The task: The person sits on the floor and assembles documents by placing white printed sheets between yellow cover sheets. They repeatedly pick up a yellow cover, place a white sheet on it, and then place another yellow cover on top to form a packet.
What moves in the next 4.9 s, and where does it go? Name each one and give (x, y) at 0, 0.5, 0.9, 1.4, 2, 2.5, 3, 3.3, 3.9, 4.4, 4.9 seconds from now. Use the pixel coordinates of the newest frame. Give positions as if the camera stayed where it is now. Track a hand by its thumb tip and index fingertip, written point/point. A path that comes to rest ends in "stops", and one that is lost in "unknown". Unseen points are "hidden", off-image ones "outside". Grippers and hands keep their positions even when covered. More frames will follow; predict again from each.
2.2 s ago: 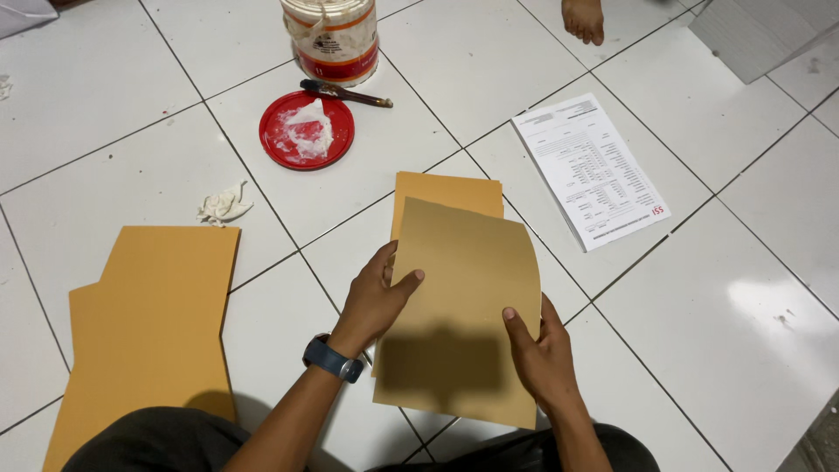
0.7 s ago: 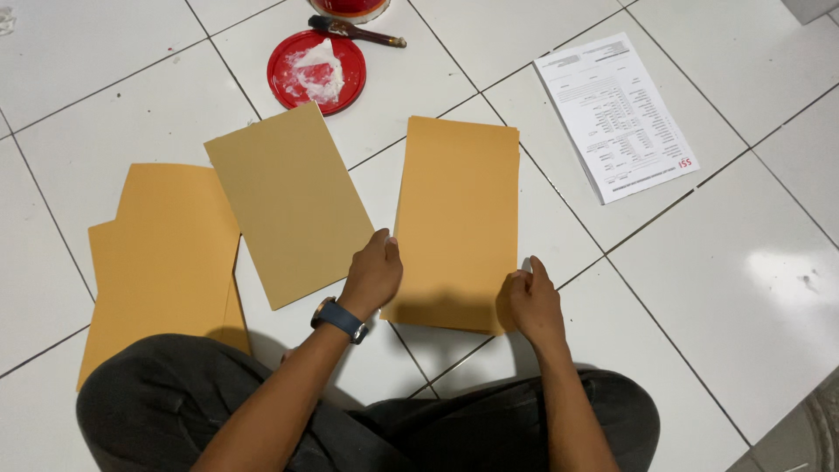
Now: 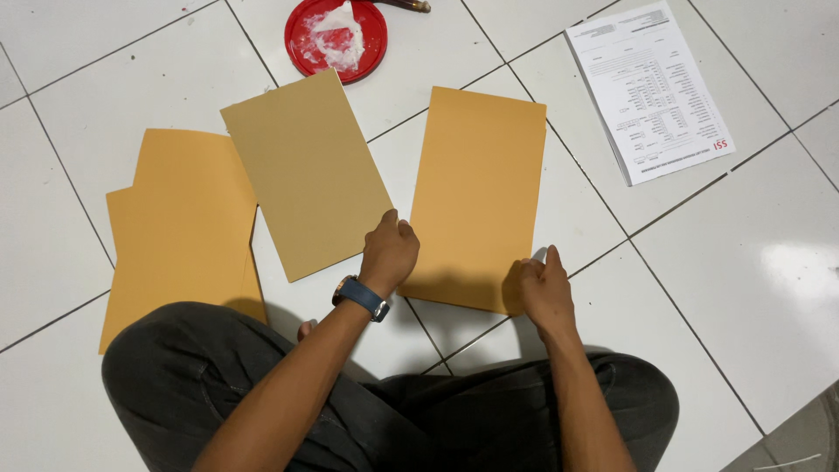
tan-covered bundle of paper: (311, 173) (311, 173) (311, 173) (311, 173) (311, 173) (311, 173) (312, 173) (313, 175) (263, 112) (486, 201) (444, 257)
left hand: (401, 227)/(393, 218) (404, 237)/(389, 222) (416, 168)/(408, 157) (419, 136)/(407, 127) (415, 149)/(401, 138) (325, 172)/(283, 154) (291, 192)/(258, 205) (290, 186)/(269, 192) (253, 134)/(239, 107) (435, 218)/(424, 161) (403, 228)/(394, 206)
right hand: (527, 261)/(552, 249) (526, 270)/(551, 262) (540, 229)/(560, 222) (545, 195)/(561, 189) (544, 198)/(560, 188) (542, 207)/(561, 196) (545, 225)/(567, 220) (545, 225)/(568, 219) (539, 221)/(566, 200) (538, 236)/(533, 220) (502, 239)/(501, 233)

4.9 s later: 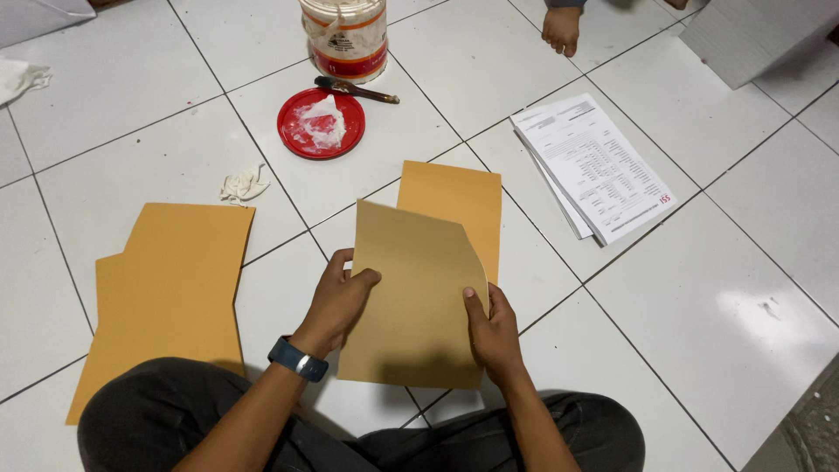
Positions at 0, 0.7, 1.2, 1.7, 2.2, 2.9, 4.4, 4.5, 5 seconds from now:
tan-covered bundle of paper: (416, 299) (346, 258) (215, 252) (222, 260) (222, 260) (222, 260) (215, 249) (213, 241) (304, 241)
stack of yellow covers and forms: (456, 210) (456, 210) (456, 210) (437, 251) (438, 251) stops
left hand: (379, 275)/(370, 258) (299, 216)/(289, 216) (192, 270)/(170, 281) (379, 281)/(366, 272) (386, 292)/(375, 284) (357, 274)/(328, 262) (209, 299)/(203, 323) (204, 297)/(206, 319) (240, 243)/(237, 242)
right hand: (468, 284)/(468, 280) (441, 303)/(436, 290) (487, 283)/(507, 282) (497, 293)/(512, 284) (498, 292)/(513, 271) (489, 287)/(508, 266) (289, 259)/(281, 246) (293, 257)/(283, 242) (371, 297)/(377, 275)

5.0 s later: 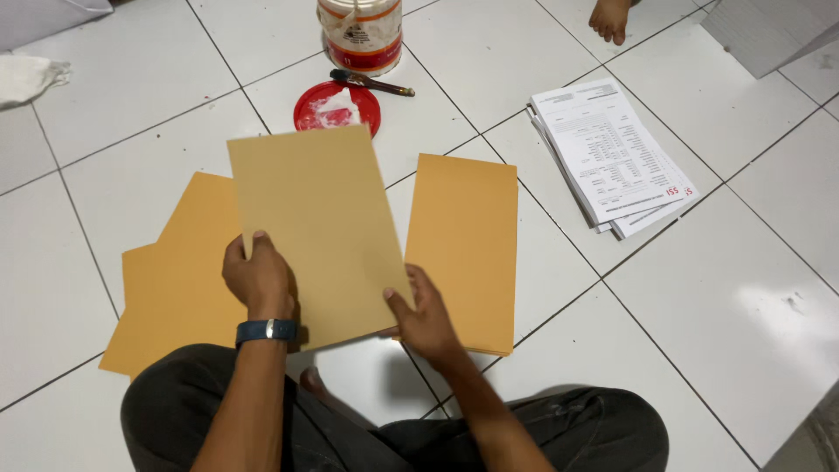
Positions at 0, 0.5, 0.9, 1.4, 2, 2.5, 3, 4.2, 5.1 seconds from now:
tan-covered bundle of paper: (321, 236) (278, 283) (278, 283) (278, 283) (278, 283) (278, 285) (278, 285) (467, 237) (464, 251)
left hand: (258, 237)/(254, 236) (355, 241)/(345, 224) (403, 221)/(394, 220) (422, 210)/(404, 212) (368, 224)/(351, 215) (253, 278)/(213, 285) (254, 274)/(214, 285) (423, 208)/(414, 172) (433, 237)/(427, 210)
right hand: (387, 291)/(393, 270) (422, 294)/(414, 287) (526, 255)/(532, 250) (520, 256)/(532, 250) (507, 261)/(528, 254) (328, 313)/(343, 289) (323, 297)/(332, 288) (528, 265)/(534, 242) (506, 283)/(518, 270)

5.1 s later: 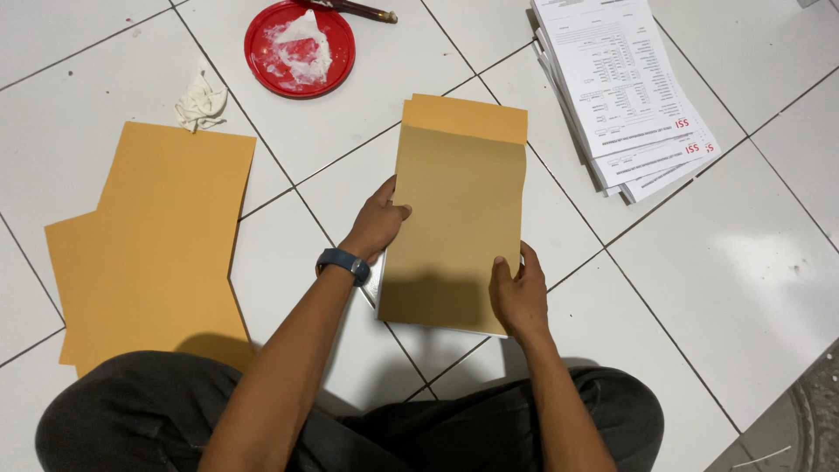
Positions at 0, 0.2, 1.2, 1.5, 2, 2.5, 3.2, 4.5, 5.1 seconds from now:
tan-covered bundle of paper: (455, 229) (455, 232) (224, 239) (224, 239) (224, 239) (224, 239) (224, 239) (207, 241) (201, 237)
stack of yellow covers and forms: (465, 118) (465, 118) (446, 221) (449, 219) (451, 218) (450, 220) (453, 225) (485, 144) (485, 144)
left hand: (417, 205)/(411, 171) (410, 207)/(402, 173) (350, 198)/(341, 176) (396, 222)/(380, 194) (395, 221)/(382, 187) (393, 215)/(375, 192) (398, 221)/(380, 198) (179, 260)/(159, 244) (182, 262)/(153, 235)
right hand: (500, 258)/(513, 241) (502, 259)/(515, 242) (490, 257)/(509, 243) (492, 260)/(510, 251) (497, 262)/(508, 260) (516, 269)/(521, 260) (513, 273)/(504, 284) (287, 256)/(312, 237) (254, 229)/(273, 230)

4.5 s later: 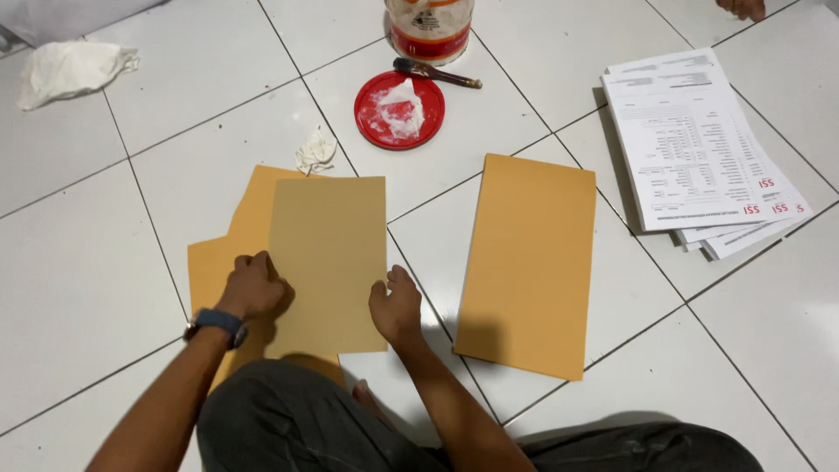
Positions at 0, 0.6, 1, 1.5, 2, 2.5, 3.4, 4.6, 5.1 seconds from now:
tan-covered bundle of paper: (328, 265) (327, 261) (317, 254) (497, 255) (565, 269) (550, 262) (547, 265) stops
left hand: (292, 280)/(275, 265) (296, 282)/(273, 257) (292, 272)/(267, 254) (438, 232)/(430, 202) (514, 244)/(503, 214) (503, 242)/(488, 216) stops
right hand: (384, 284)/(403, 269) (360, 258)/(371, 260) (346, 259)/(352, 229) (552, 261)/(557, 231) (605, 282)/(619, 265) (588, 276)/(602, 262) (581, 283)/(600, 276) stops

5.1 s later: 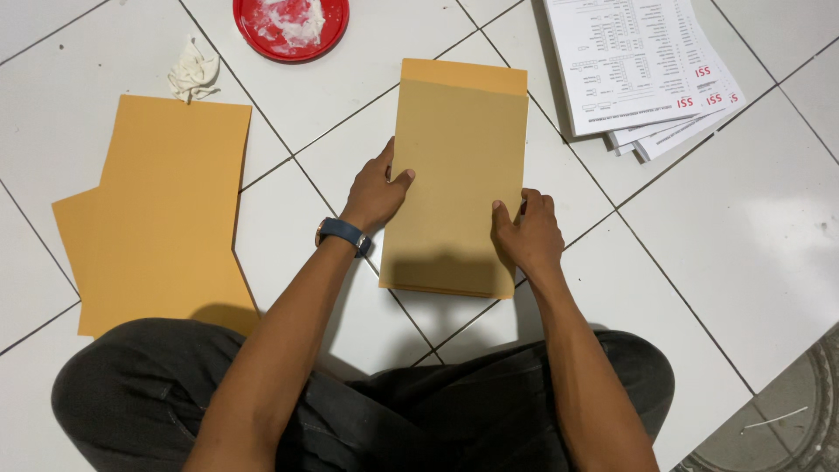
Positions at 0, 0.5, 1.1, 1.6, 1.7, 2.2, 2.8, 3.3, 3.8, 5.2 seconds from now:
yellow cover sheet: (123, 265) (123, 265) (123, 265) (123, 265) (123, 265) (123, 265) (148, 295) (156, 288) (150, 287) (151, 298)
left hand: (412, 172)/(396, 139) (409, 176)/(387, 159) (388, 211)/(370, 204) (390, 138)/(375, 136) (390, 132)/(367, 124) (396, 147)/(370, 124) (124, 267)/(37, 273) (125, 270)/(55, 282) (134, 380)/(96, 376) (147, 194)/(92, 178)
right hand: (497, 204)/(523, 196) (498, 205)/(523, 198) (516, 225)/(526, 225) (516, 160)/(530, 164) (522, 150)/(530, 156) (519, 152)/(532, 150) (523, 215)/(543, 197) (519, 231)/(543, 211) (523, 227)/(538, 208) (524, 219)/(523, 204)

